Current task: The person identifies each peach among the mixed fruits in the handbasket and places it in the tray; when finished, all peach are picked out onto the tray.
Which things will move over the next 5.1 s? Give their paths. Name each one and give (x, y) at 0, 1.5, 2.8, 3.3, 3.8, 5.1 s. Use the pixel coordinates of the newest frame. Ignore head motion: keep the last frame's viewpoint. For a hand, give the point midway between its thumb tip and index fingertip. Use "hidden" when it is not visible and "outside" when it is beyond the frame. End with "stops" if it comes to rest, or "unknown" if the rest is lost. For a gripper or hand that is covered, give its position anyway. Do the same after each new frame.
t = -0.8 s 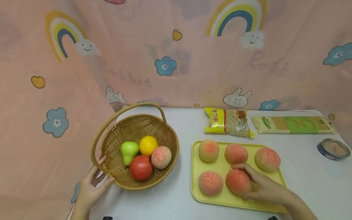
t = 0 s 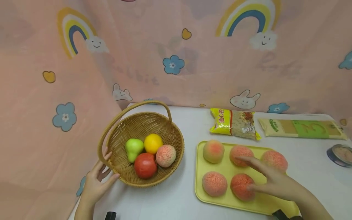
speckled pink and cream peach: (166, 156) (165, 156) (168, 146) (198, 148) (241, 162) (279, 190)
right hand: (243, 170) (167, 154) (174, 145) (203, 148) (246, 160) (283, 185)

